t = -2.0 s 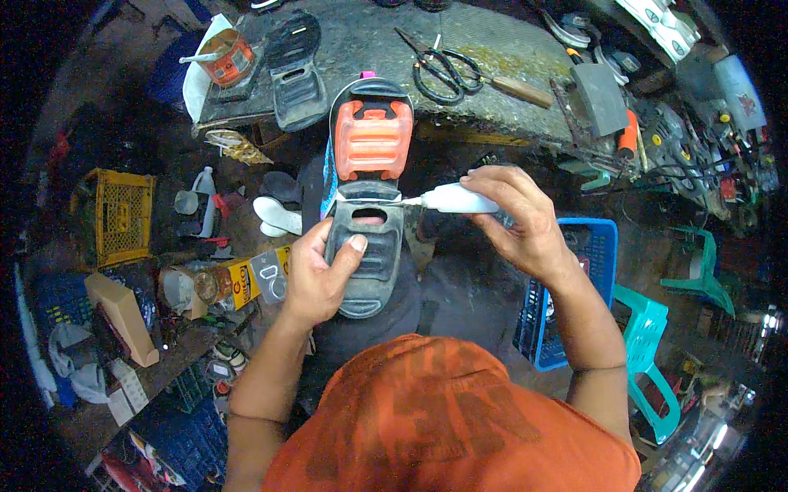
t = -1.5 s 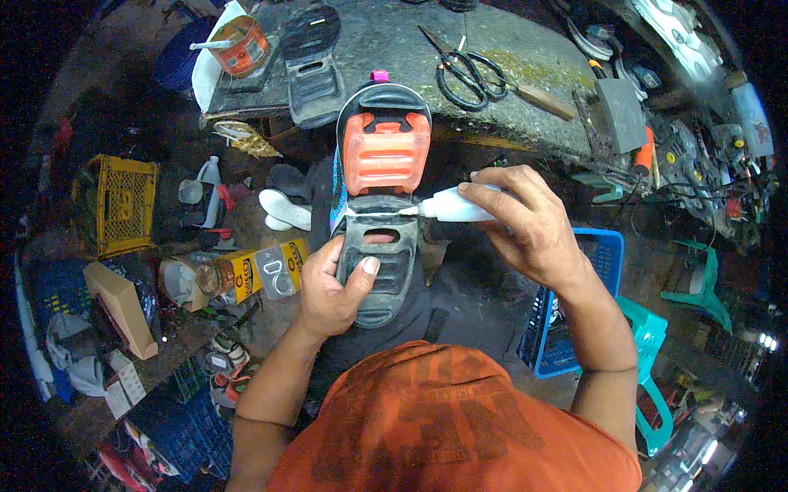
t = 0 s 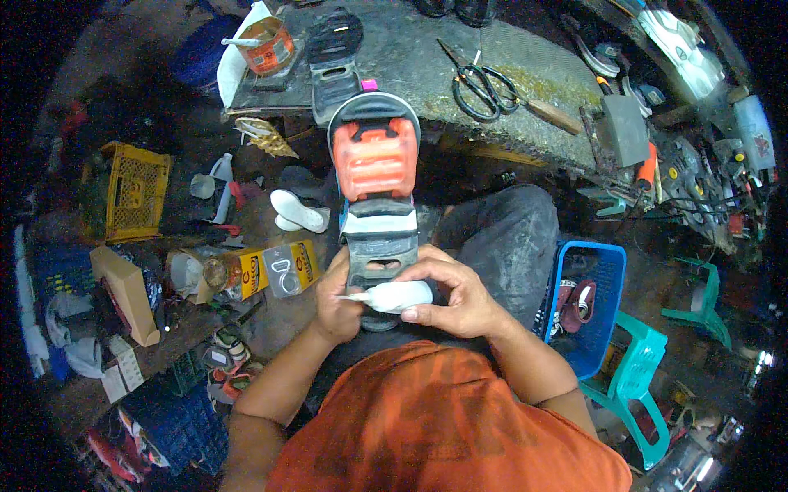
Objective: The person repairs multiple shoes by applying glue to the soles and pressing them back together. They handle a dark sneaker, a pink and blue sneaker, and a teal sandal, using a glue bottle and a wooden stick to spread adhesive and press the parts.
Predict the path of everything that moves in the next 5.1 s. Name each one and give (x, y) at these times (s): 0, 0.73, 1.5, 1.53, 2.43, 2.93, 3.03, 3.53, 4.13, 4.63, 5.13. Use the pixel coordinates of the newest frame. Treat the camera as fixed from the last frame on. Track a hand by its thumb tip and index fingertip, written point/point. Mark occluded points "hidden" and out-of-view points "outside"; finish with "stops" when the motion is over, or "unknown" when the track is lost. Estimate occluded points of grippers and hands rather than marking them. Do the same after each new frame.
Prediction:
pink and blue sneaker: (376, 182) (361, 182) (371, 168) (375, 169) (366, 163) (362, 162) (363, 161) (358, 155) (356, 153) (357, 155) (351, 154)
black slotted outsole: (380, 264) (375, 270) (383, 268) (384, 268) (375, 265) (374, 267) (375, 267) (377, 265) (374, 267) (371, 269) (372, 278)
white glue bottle: (396, 296) (462, 224) (427, 216) (422, 217) (450, 221) (438, 219) (433, 219) (413, 216) (448, 254) (406, 332) (417, 230)
left hand: (359, 276)/(383, 258) (362, 245)/(374, 246) (371, 243)/(384, 244) (373, 244)/(386, 245) (363, 256)/(378, 251) (365, 262)/(382, 245) (366, 262)/(381, 244) (368, 267)/(378, 249) (362, 271)/(376, 264) (353, 239)/(360, 250) (358, 259)/(370, 265)
right hand: (406, 320)/(400, 288) (479, 240)/(474, 212) (458, 232)/(439, 198) (453, 233)/(433, 200) (473, 235)/(459, 207) (463, 235)/(445, 204) (458, 235)/(440, 203) (446, 231)/(419, 200) (449, 272)/(436, 235) (416, 348)/(401, 321) (429, 247)/(424, 215)

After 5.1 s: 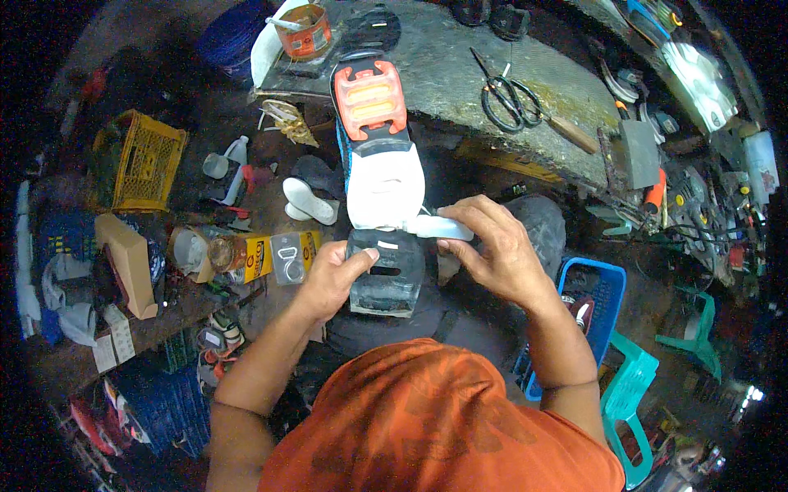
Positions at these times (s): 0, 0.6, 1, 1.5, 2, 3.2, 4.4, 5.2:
pink and blue sneaker: (378, 148) (377, 153) (375, 152) (380, 150) (372, 159) (443, 177) (447, 168) (350, 226)
black slotted outsole: (385, 271) (384, 282) (378, 285) (381, 293) (372, 305) (355, 264) (373, 66) (373, 66)
white glue bottle: (437, 228) (448, 221) (449, 231) (437, 327) (415, 360) (500, 198) (492, 196) (456, 59)
left hand: (374, 251)/(385, 258) (369, 265)/(384, 257) (367, 271)/(386, 252) (368, 287)/(389, 264) (372, 249)/(389, 239) (322, 224)/(345, 190) (455, 183)/(411, 108) (348, 243)/(340, 158)
right hand: (446, 245)/(446, 214) (466, 238)/(461, 207) (469, 248)/(460, 220) (450, 347)/(426, 313) (429, 376)/(407, 351) (514, 205)/(496, 167) (507, 205)/(486, 175) (464, 74)/(491, 54)

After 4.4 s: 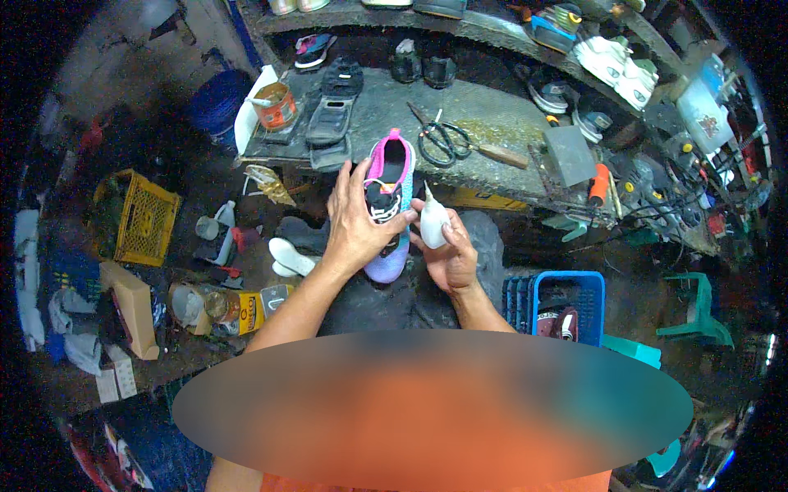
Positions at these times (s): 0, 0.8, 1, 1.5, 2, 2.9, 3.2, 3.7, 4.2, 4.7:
pink and blue sneaker: (389, 203) (325, 252) (351, 250) (458, 177) (389, 144) (343, 50) stops
black slotted outsole: (329, 133) (329, 133) (329, 133) (334, 127) (325, 127) (308, 234) (230, 280) (270, 238) (286, 248) hidden
black slotted outsole: (341, 84) (341, 84) (341, 84) (341, 84) (323, 98) (299, 171) hidden hidden hidden hidden
white glue bottle: (433, 221) (392, 115) stops
left hand: (404, 217)/(360, 161) (320, 274)/(308, 206) (320, 290)/(353, 216) (329, 137)/(330, 126) (330, 155)/(307, 148) (297, 285)/(292, 257) (208, 298)/(214, 290) (268, 246)/(268, 246) (290, 261)/(302, 261) (332, 268)/(318, 259)
right hand: (447, 226)/(429, 206) (401, 126)/(422, 104) (418, 231)/(391, 193) (534, 231)/(503, 200) (446, 184)/(415, 164) (386, 211)/(387, 189) (503, 265)/(503, 257) (531, 280)/(532, 276) (539, 280)/(542, 279) (521, 272)/(519, 268)

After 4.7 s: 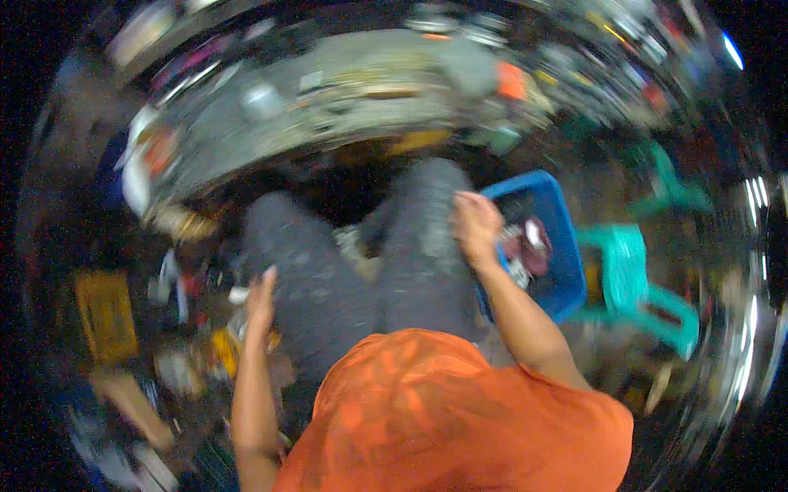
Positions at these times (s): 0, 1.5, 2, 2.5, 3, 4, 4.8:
teal sandal with white midsole: (431, 18) hidden hidden (387, 20) (398, 65) (354, 290) (367, 257)
right hand: (459, 201)/(456, 197) (395, 30)/(398, 18) (415, 13)/(424, 4) (378, 14)/(398, 5) (430, 69)/(452, 62) (378, 352)/(356, 276) (369, 290)/(376, 235)

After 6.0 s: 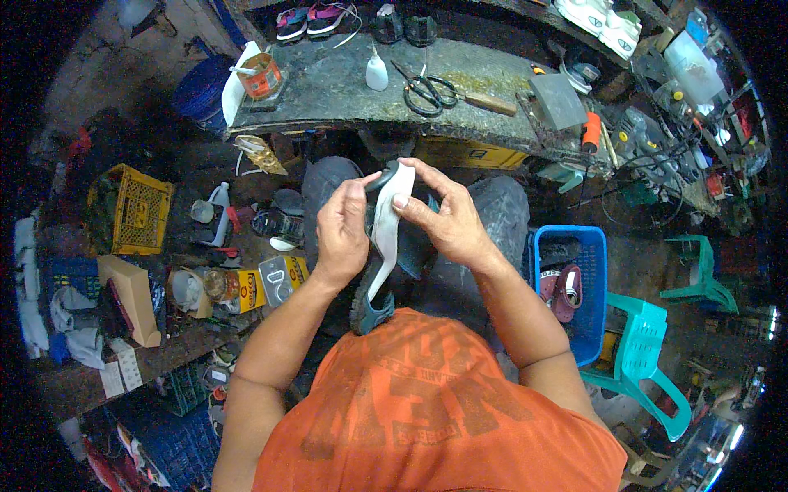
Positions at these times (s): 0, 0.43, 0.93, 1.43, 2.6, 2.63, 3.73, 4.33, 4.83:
teal sandal with white midsole: (388, 240) (382, 229) (379, 239) (409, 225) (412, 233) (412, 234) (341, 256) (364, 247) (374, 248)
left hand: (357, 184)/(375, 181) (383, 232)/(362, 180) (333, 193)/(337, 222) (379, 216)/(372, 208) (326, 190)/(349, 184) (327, 193)/(348, 185) (327, 245)/(304, 217) (349, 246)/(346, 244) (340, 235)/(346, 237)
right hand: (394, 206)/(399, 163) (377, 252)/(386, 175) (377, 251)/(388, 184) (412, 225)/(427, 172) (390, 272)/(451, 221) (390, 273)/(452, 223) (371, 318)/(359, 319) (394, 290)/(393, 253) (377, 243)/(374, 231)

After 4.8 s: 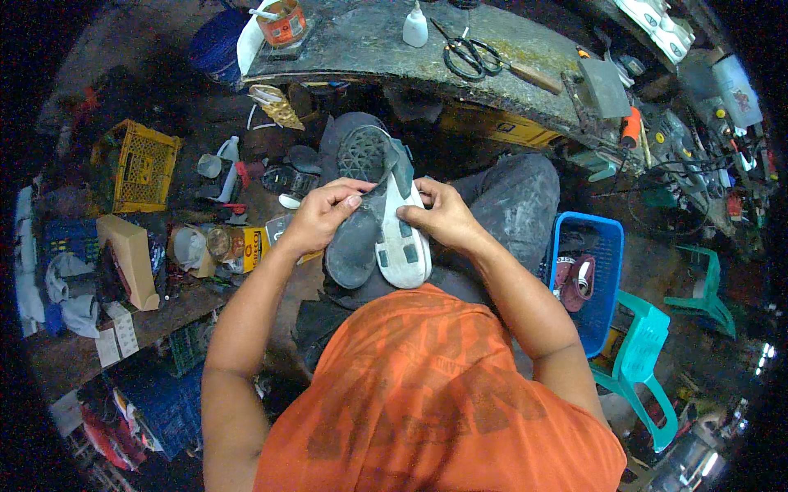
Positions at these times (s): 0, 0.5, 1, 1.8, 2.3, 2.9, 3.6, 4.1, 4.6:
teal sandal with white midsole: (396, 215) (399, 211) (413, 224) (444, 219) (460, 218) (440, 214) (429, 215) (433, 196) (422, 163)
left hand: (360, 198)/(366, 201) (341, 192)/(351, 197) (400, 170)/(395, 179) (459, 284)/(423, 174) (446, 287)/(440, 176) (467, 192)/(451, 112) (452, 199)/(444, 112) (423, 125)/(422, 103) (382, 86)/(398, 82)
right hand: (400, 211)/(397, 196) (407, 209)/(402, 197) (413, 207)/(404, 163) (464, 208)/(463, 192) (528, 166)/(527, 156) (541, 136)/(534, 130) (552, 99)/(546, 95) (538, 103)/(541, 95) (488, 228)/(492, 163)

